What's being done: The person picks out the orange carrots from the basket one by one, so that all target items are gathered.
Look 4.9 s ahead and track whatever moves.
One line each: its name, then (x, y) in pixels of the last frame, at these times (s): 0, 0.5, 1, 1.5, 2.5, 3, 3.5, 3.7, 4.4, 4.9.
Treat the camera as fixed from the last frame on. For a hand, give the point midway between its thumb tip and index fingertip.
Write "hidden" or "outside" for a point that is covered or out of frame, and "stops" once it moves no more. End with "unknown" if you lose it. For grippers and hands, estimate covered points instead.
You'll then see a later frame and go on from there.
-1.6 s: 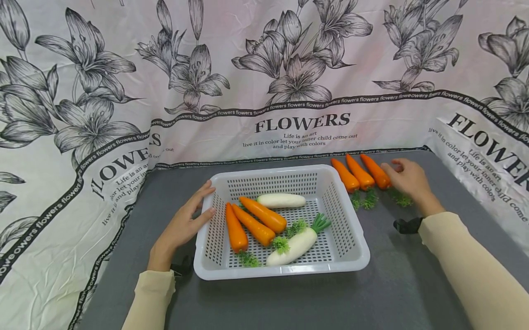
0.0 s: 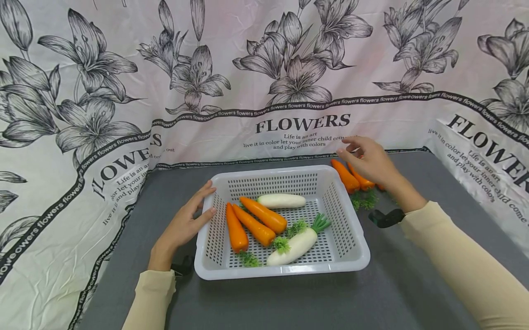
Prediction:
orange carrot: (265, 215) (265, 215) (265, 215) (265, 215) (265, 215) (264, 216) (265, 215) (265, 215) (269, 207) (274, 192)
right hand: (341, 145) (324, 154) (304, 168) (287, 189) (273, 217) (273, 219) (276, 222) (275, 221) (278, 211) (283, 196)

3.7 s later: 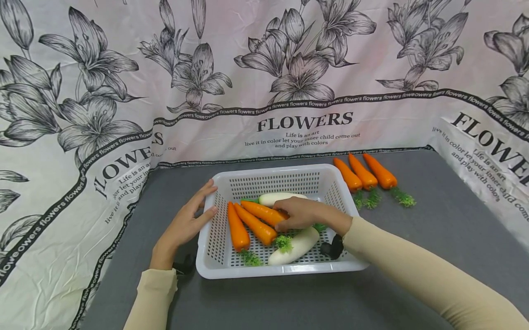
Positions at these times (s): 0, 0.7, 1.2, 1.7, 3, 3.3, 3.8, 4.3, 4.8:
orange carrot: (266, 214) (271, 207) (276, 191) (286, 181) (319, 165) (327, 163) (349, 157) (369, 153) (389, 153)
right hand: (277, 220) (279, 210) (284, 195) (294, 185) (325, 169) (332, 168) (353, 161) (371, 157) (389, 155)

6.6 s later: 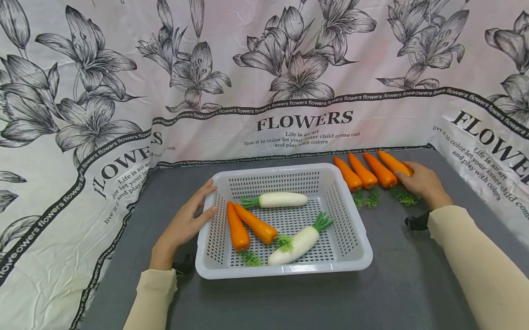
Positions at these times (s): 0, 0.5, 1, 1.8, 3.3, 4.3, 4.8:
right hand: (402, 166) (405, 164) (409, 163) (408, 172) (409, 172) (403, 150) (358, 141)

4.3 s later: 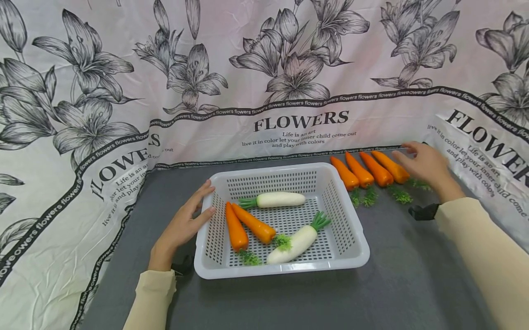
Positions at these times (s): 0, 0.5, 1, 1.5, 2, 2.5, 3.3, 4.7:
right hand: (398, 148) (354, 141) (313, 148) (286, 168) (274, 185) (266, 198) (261, 215) (266, 226)

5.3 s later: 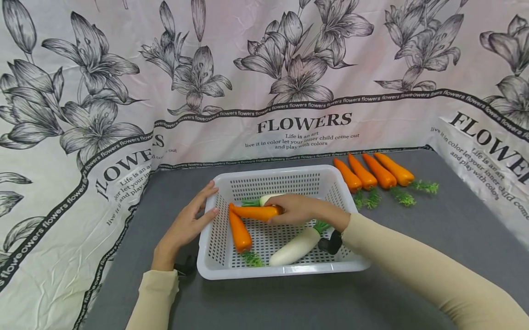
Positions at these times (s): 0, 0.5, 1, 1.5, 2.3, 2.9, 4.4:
orange carrot: (260, 214) (270, 207) (285, 193) (300, 175) (353, 156) (387, 149) (417, 154)
right hand: (271, 217) (282, 208) (297, 194) (315, 178) (362, 161) (393, 156) (421, 159)

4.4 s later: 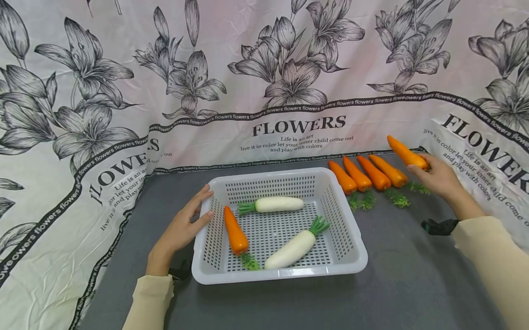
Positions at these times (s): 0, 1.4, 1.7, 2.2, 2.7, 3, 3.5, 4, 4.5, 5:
orange carrot: (409, 156) (409, 169) (407, 169) (408, 170) stops
right hand: (414, 160) (416, 172) (415, 175) (422, 173) (421, 160) (412, 149) (383, 138) (357, 137) (330, 147) (309, 152)

